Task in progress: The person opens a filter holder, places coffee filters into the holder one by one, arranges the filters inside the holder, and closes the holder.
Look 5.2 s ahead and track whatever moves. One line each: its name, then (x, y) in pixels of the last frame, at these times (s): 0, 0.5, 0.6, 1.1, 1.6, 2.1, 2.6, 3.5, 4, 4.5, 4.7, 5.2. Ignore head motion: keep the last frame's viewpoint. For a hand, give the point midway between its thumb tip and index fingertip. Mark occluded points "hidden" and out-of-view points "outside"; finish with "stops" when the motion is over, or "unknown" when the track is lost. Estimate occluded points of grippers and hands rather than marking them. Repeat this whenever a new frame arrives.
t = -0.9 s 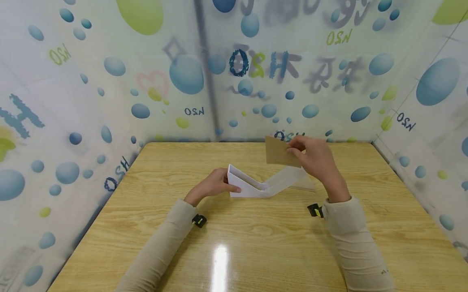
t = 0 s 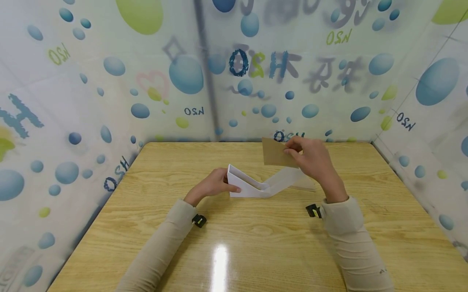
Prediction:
brown paper coffee filter: (279, 152) (277, 153) (276, 153) (273, 155) (271, 157) (269, 158) (267, 160) (264, 161) (263, 162) (262, 163) (261, 164) (257, 166)
right hand: (281, 150) (278, 151) (278, 151) (274, 153) (272, 155) (270, 157) (268, 158) (265, 159) (264, 161) (262, 162) (261, 162) (258, 165)

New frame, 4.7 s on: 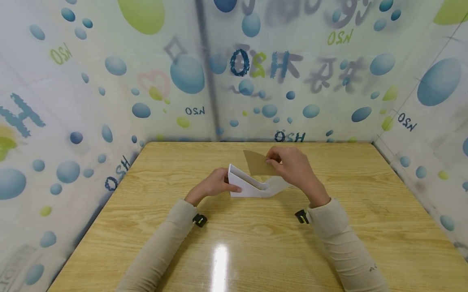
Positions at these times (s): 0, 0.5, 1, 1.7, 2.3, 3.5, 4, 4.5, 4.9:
brown paper coffee filter: (262, 164) (258, 166) (255, 168) (253, 170) (251, 172) (248, 175) stops
right hand: (262, 162) (258, 165) (255, 167) (253, 169) (251, 171) (248, 175) stops

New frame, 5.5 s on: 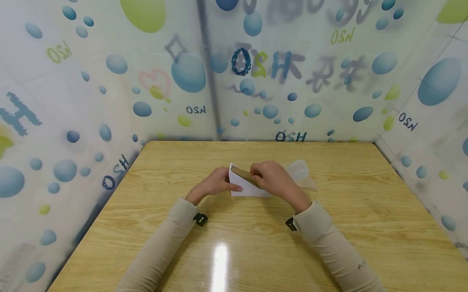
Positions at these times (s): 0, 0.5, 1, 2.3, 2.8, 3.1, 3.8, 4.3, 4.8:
right hand: (247, 178) (246, 181) (245, 182) (245, 185) (245, 186) (245, 187) (245, 185) (250, 178) (258, 170)

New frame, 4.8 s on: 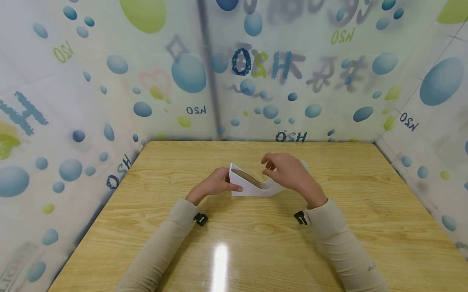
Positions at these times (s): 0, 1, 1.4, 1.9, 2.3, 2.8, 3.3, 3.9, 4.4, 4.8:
right hand: (258, 170) (281, 152) (293, 147) (303, 145) (305, 153) (304, 162) (304, 169) (303, 174) stops

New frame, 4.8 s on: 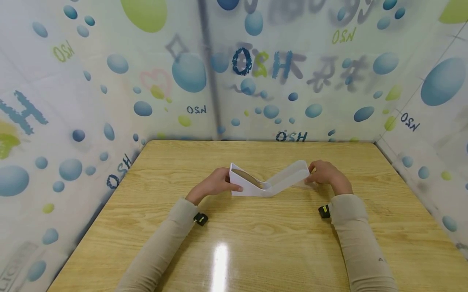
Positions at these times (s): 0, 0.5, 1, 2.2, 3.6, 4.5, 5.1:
brown paper coffee filter: (303, 181) (304, 181) (304, 180) (304, 177) (304, 169) (305, 157) (305, 149)
right hand: (304, 177) (304, 178) (306, 179) (307, 177) (308, 171) (309, 160) (311, 153)

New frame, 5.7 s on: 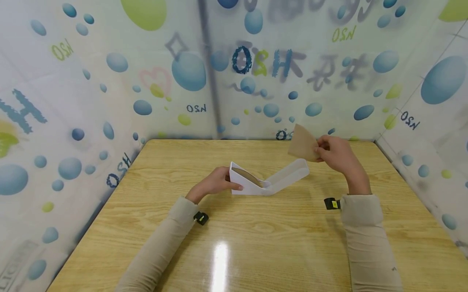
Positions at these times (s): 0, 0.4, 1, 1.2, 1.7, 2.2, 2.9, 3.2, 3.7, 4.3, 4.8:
brown paper coffee filter: (304, 144) (303, 143) (300, 143) (299, 143) (297, 142) (296, 142) (294, 141) (293, 140) (289, 143) (284, 145) (281, 146)
right hand: (309, 148) (309, 148) (307, 147) (306, 147) (303, 147) (303, 146) (301, 145) (299, 145) (296, 147) (290, 149) (288, 150)

